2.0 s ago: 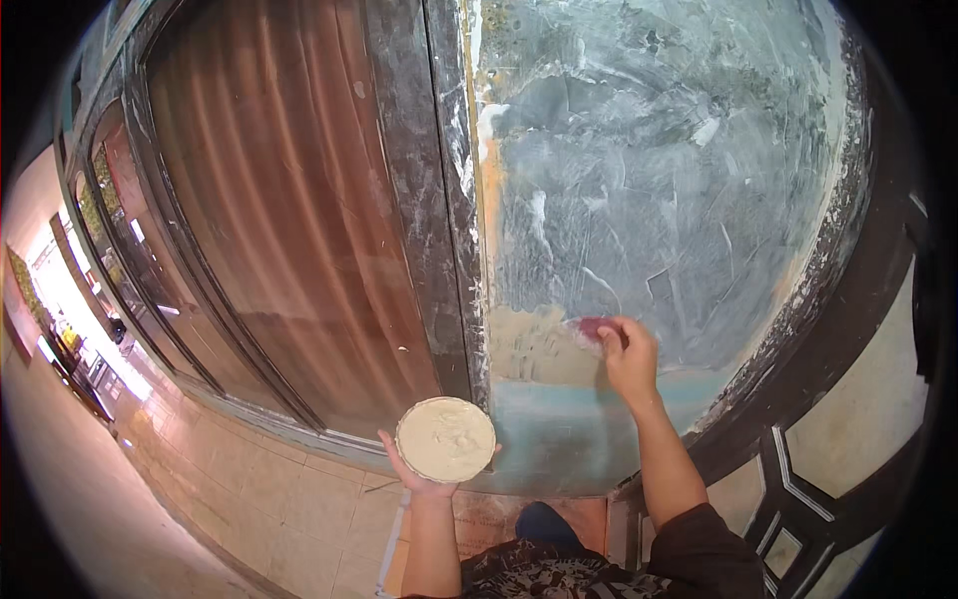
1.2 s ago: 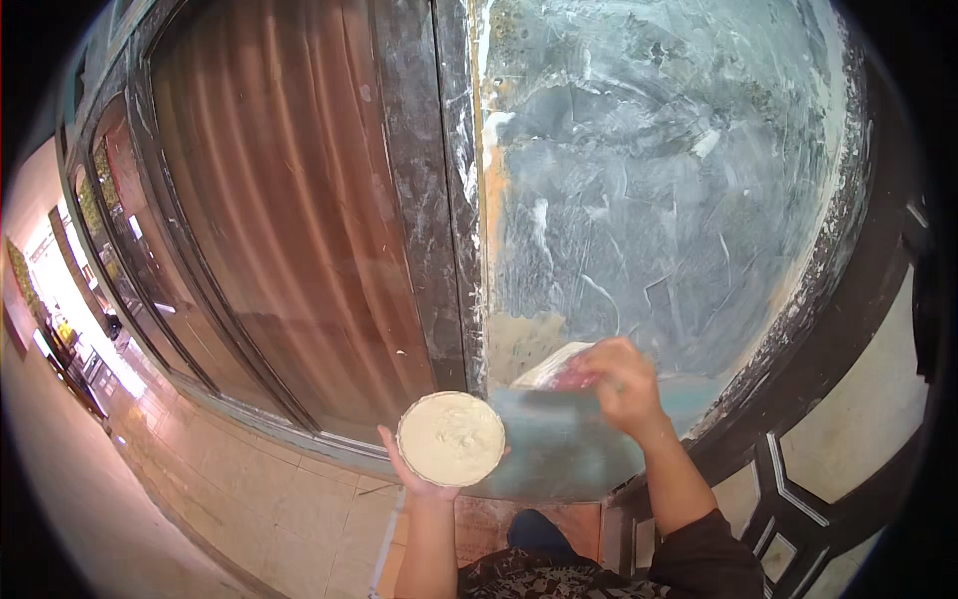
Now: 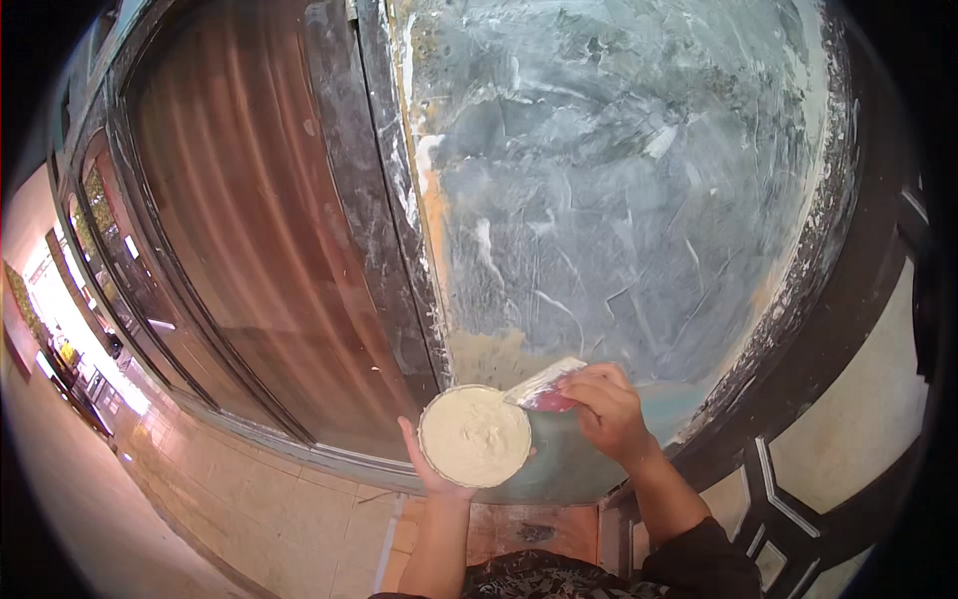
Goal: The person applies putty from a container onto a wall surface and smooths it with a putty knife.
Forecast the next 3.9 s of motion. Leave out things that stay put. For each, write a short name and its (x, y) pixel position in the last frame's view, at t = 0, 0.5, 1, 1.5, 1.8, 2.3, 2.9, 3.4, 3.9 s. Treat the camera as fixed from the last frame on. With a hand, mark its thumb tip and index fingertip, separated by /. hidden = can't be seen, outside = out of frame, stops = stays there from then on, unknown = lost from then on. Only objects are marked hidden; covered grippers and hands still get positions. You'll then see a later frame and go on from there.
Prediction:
round putty container: (474, 437) (474, 455) (464, 451) (456, 443) (458, 451) (461, 458) (468, 453) (474, 449) (475, 447)
red putty knife: (549, 388) (553, 354) (563, 351) (558, 357) (560, 342) (555, 359) (558, 343) (571, 337) (571, 335)
left hand: (398, 419)/(462, 392) (399, 446)/(460, 413) (390, 441)/(446, 408) (384, 431)/(440, 402) (389, 442)/(444, 412) (391, 451)/(443, 419) (397, 445)/(453, 413) (402, 439)/(462, 409) (404, 436)/(462, 406)
right hand: (571, 402)/(565, 393) (569, 353)/(571, 348) (573, 352)/(578, 346) (570, 356)/(573, 351) (574, 344)/(577, 337) (569, 354)/(571, 347) (565, 346)/(569, 340) (579, 339)/(583, 332) (589, 341)/(590, 331)

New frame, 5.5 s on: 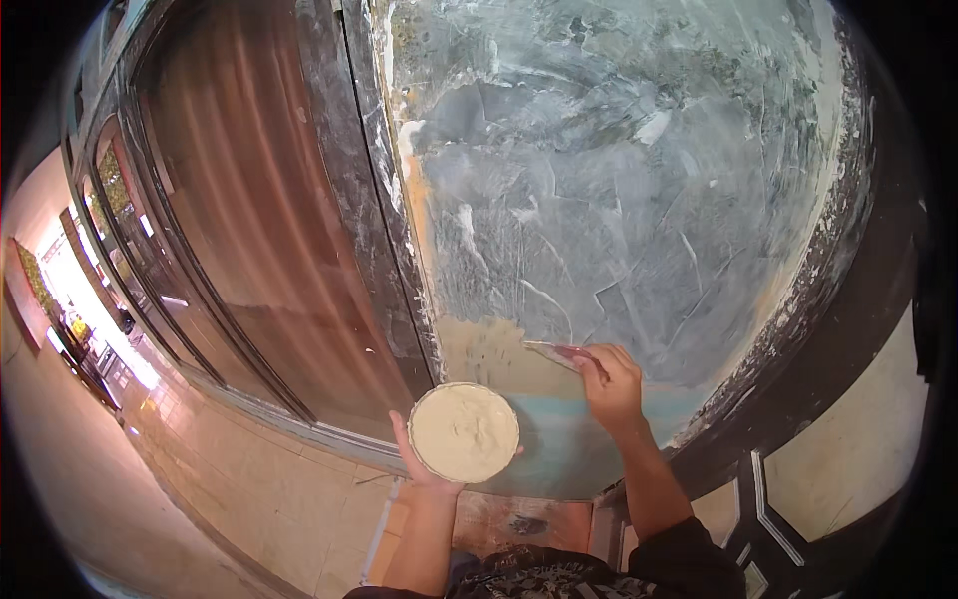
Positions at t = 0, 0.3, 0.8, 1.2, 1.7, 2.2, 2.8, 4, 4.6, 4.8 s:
right hand: (582, 359)/(579, 352) (572, 354)/(576, 347) (571, 358)/(575, 350) (570, 357)/(575, 350) (565, 358)/(568, 353) (570, 357)/(573, 350) (571, 363)/(575, 357) (567, 361)/(570, 355) (571, 347)/(574, 341) (559, 360)/(563, 354)

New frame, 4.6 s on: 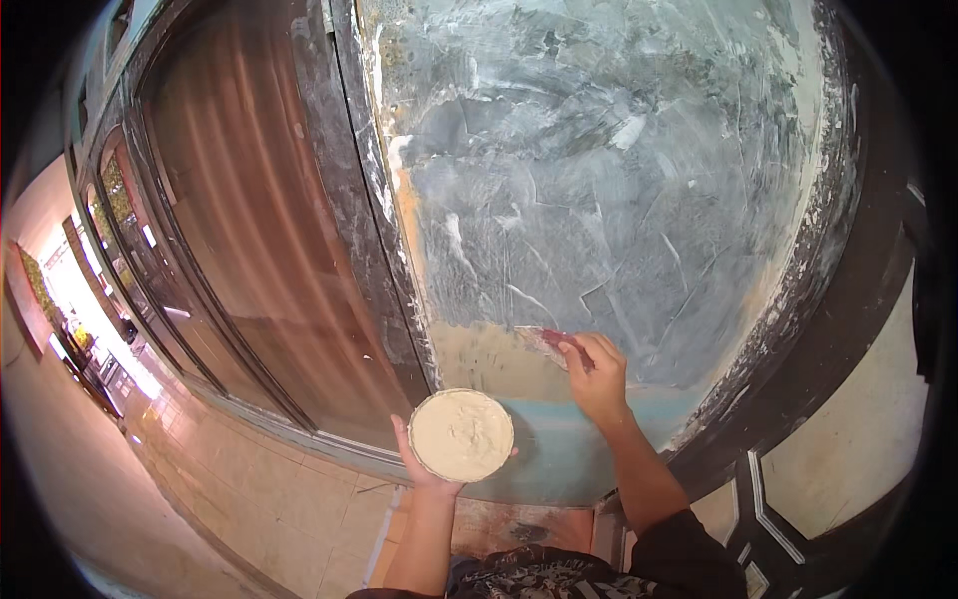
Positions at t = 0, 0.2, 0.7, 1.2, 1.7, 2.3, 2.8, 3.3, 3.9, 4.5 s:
round putty container: (461, 436) (464, 437) (462, 441) (468, 442) (459, 434) (469, 443) (471, 443) (477, 441) (414, 431) (400, 427)
red putty knife: (552, 343) (544, 362) (548, 344) (549, 335) (530, 400) (532, 405) (529, 410) (537, 410) (570, 359) (577, 353)
left hand: (392, 417)/(452, 393) (394, 418)/(454, 394) (392, 426)/(450, 400) (396, 426)/(458, 398) (386, 417)/(452, 387) (391, 420)/(460, 392) (394, 421)/(458, 396) (398, 420)/(469, 394) (342, 421)/(405, 385) (333, 416)/(392, 383)
right hand: (565, 349)/(568, 343) (554, 363)/(557, 357) (555, 349)/(559, 343) (558, 343)/(562, 335) (565, 426)/(545, 416) (561, 439)/(540, 426) (557, 443)/(541, 435) (563, 423)/(555, 415) (585, 357)/(588, 349) (592, 352)/(597, 345)

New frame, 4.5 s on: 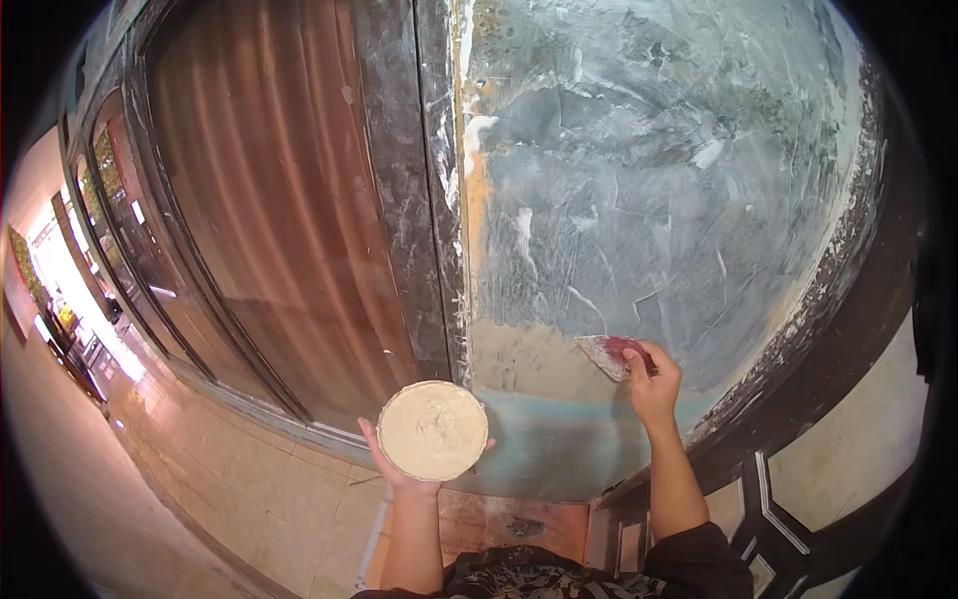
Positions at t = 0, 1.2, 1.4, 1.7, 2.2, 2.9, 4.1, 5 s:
round putty container: (433, 431) hidden hidden (451, 433) (457, 436) (479, 431) (487, 438) (488, 440)
red putty knife: (611, 355) (604, 363) (611, 359) (599, 366) (622, 350) (555, 417) (569, 415) (563, 430)
right hand: (626, 354)/(630, 348) (622, 358)/(626, 353) (625, 355)/(629, 350) (620, 358)/(624, 353) (633, 344)/(634, 340) (587, 436)/(570, 430) (594, 435)/(584, 431) (586, 433)/(587, 427)

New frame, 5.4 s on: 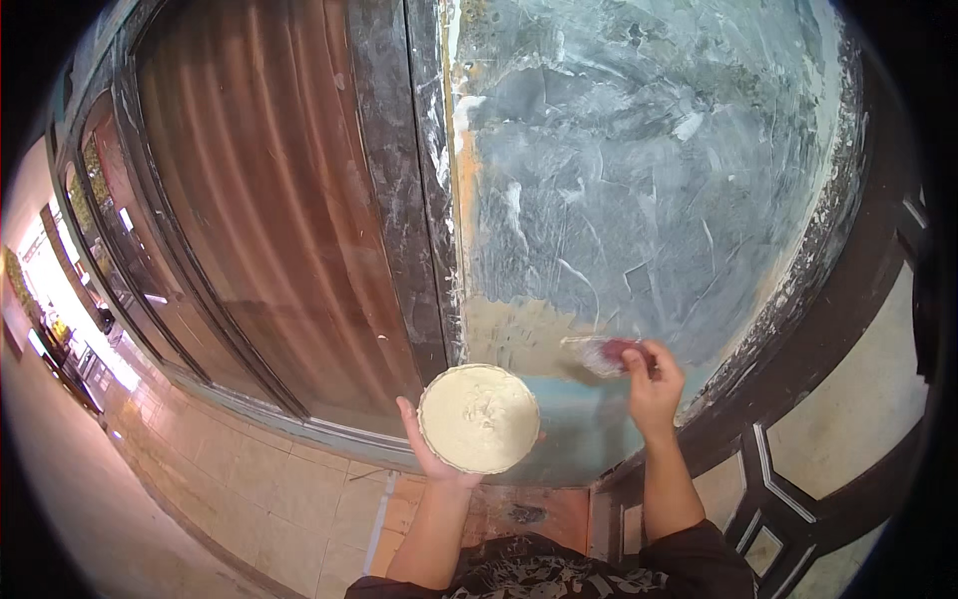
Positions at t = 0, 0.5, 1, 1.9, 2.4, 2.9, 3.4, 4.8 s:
red putty knife: (603, 355) (610, 339) (607, 345) (615, 326) (616, 338) (601, 351) (603, 343) (569, 391)
left hand: (396, 401)/(466, 369) (393, 401)/(458, 370) (402, 393)/(466, 365) (403, 394)/(464, 369) (401, 395)/(462, 370) (398, 393)/(461, 364) (394, 395)/(459, 366) (428, 400)/(488, 376)
right hand: (626, 351)/(629, 348) (624, 334)/(629, 332) (623, 337)/(627, 334) (632, 325)/(633, 322) (630, 332)/(635, 329) (619, 342)/(624, 337) (618, 337)/(622, 334) (598, 402)/(590, 389)

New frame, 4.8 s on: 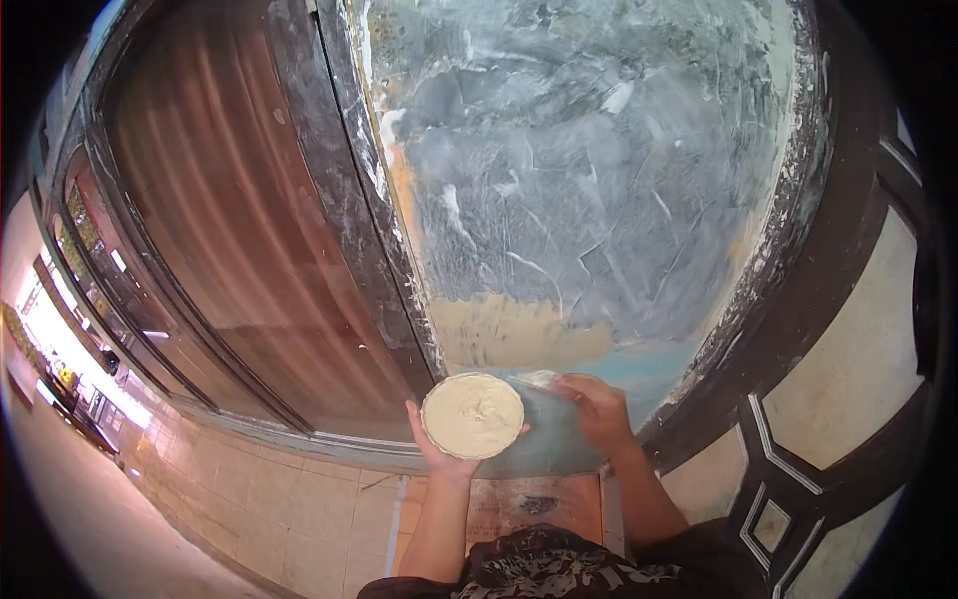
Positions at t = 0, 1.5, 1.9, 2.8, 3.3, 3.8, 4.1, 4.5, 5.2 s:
round putty container: (473, 416) hidden (544, 438) (520, 411) (499, 425) (487, 422) (489, 422) (488, 416) (489, 413)
red putty knife: (542, 382) (614, 446) (614, 441) (596, 380) (587, 323) (591, 311) (591, 312) (550, 385) (537, 402)
right hand: (573, 391)/(562, 378) (631, 468)/(614, 462) (632, 464)/(615, 457) (625, 384)/(613, 375) (603, 314)/(605, 303) (606, 306)/(608, 297) (608, 305)/(609, 294) (579, 395)/(565, 391) (569, 422)/(549, 418)

